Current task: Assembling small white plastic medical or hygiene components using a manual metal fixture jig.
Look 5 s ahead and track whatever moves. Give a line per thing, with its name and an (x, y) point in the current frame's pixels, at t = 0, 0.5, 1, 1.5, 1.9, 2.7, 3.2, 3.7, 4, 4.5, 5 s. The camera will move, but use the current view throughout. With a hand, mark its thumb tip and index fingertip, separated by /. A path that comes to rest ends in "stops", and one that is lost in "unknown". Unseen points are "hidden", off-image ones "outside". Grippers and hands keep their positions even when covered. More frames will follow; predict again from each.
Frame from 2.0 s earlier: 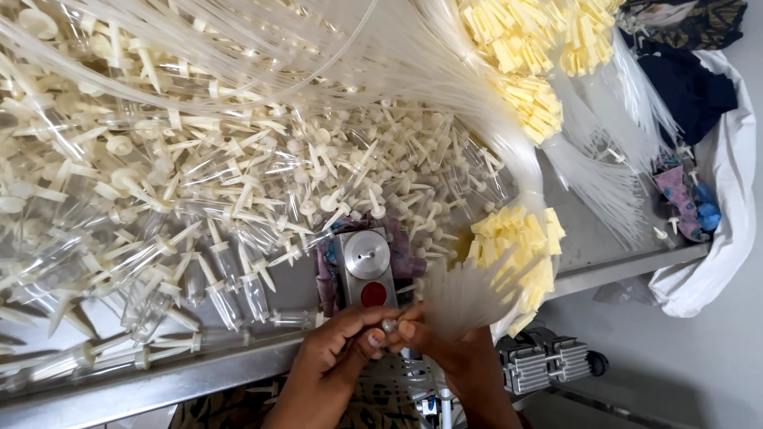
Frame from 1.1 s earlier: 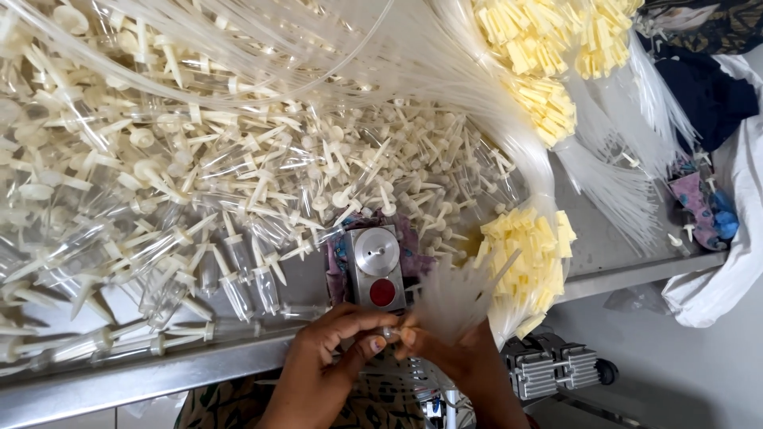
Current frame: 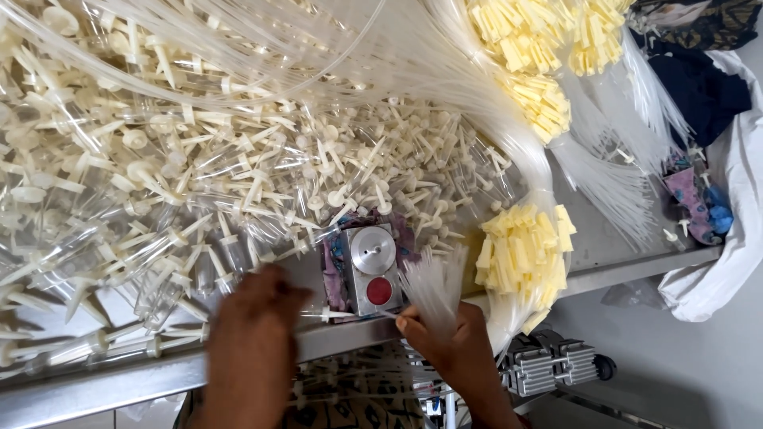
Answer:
bundle of clear tubes: (436, 296) (458, 302) (462, 291) (449, 310) (403, 338) (439, 290) (473, 306) (474, 307) (454, 318) (440, 314) (444, 286)
clear drip chamber with white spike: (262, 280) (360, 329) hidden hidden hidden hidden hidden hidden hidden hidden hidden
clear drip chamber with white spike: hidden hidden hidden (368, 336) (340, 356) hidden hidden hidden hidden hidden hidden
clear drip chamber with white spike: (315, 313) (315, 313) (315, 313) (315, 313) (315, 313) (314, 287) (383, 331) (384, 337) (364, 343) hidden hidden
left hand: (291, 328)/(319, 298) (360, 341)/(373, 312) (291, 307)/(308, 268) (356, 337)/(379, 323) (362, 366)/(367, 357) (312, 302)/(314, 300) (371, 340)/(388, 320) (376, 343)/(391, 324) (362, 355)/(373, 326) (407, 374)/(414, 348) (242, 223)/(255, 194)
right hand: (399, 325)/(404, 324) (404, 322)/(402, 315) (404, 312)/(401, 306) (393, 332)/(394, 327) (385, 359)/(401, 337) (402, 315)/(404, 304) (411, 328)/(406, 322) (413, 335)/(413, 327) (400, 337)/(397, 332) (397, 348)/(402, 331) (405, 316)/(401, 315)

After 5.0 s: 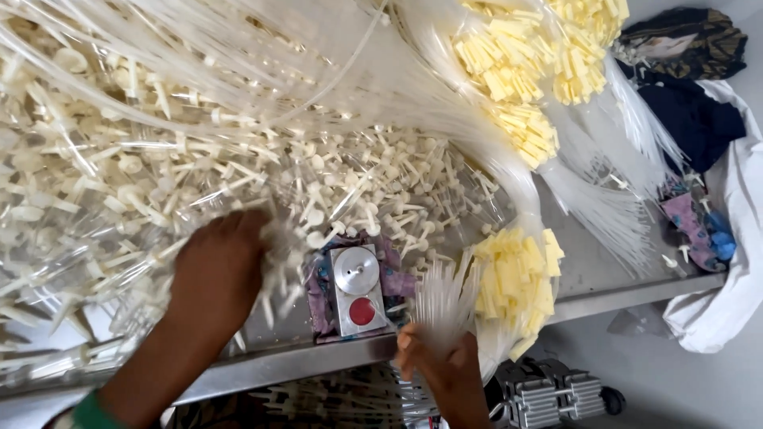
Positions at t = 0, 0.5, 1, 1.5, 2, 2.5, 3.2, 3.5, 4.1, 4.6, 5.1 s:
bundle of clear tubes: (444, 310) (433, 317) (457, 333) (411, 380) (402, 324) (466, 333) (440, 337) (410, 326) (465, 339) (405, 377) (427, 331)
clear drip chamber with white spike: hidden (312, 315) (383, 358) (347, 382) hidden hidden hidden hidden hidden hidden hidden
clear drip chamber with white spike: hidden hidden hidden hidden hidden hidden hidden hidden (381, 356) (339, 379) hidden
left hand: (253, 246)/(266, 219) (302, 329)/(315, 289) (374, 373)/(386, 348) (375, 395)/(376, 385) (272, 316)/(304, 293) (379, 367)/(396, 346) (358, 361)/(365, 345) (309, 342)/(321, 305) (371, 361)/(389, 346) (367, 379)/(375, 359) (298, 345)/(288, 340)
right hand: (405, 339)/(402, 339) (398, 342)/(401, 343) (405, 356)/(403, 351) (394, 393)/(395, 378) (397, 345)/(404, 325) (409, 356)/(407, 349) (405, 371)/(431, 354) (400, 351)/(405, 334) (409, 356)/(412, 346) (384, 389)/(387, 370) (402, 345)/(403, 337)

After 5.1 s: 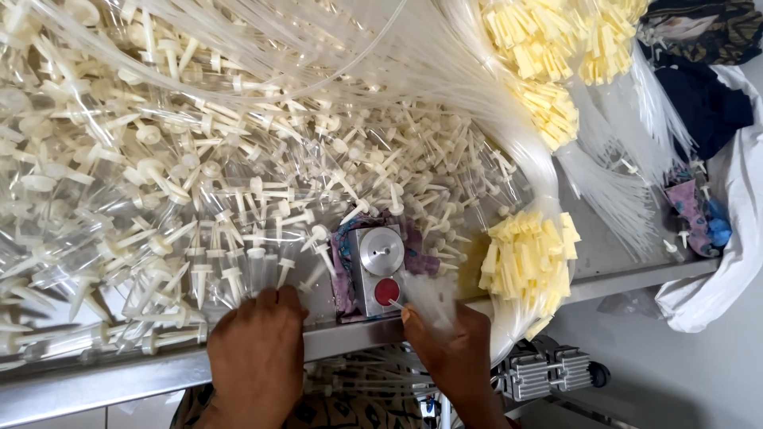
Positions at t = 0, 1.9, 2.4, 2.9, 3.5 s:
bundle of clear tubes: (432, 302) hidden (449, 292) (442, 294) (478, 301)
left hand: (300, 312)/(289, 306) outside (261, 286)/(262, 284) (350, 309)/(361, 296) (390, 331)/(405, 312)

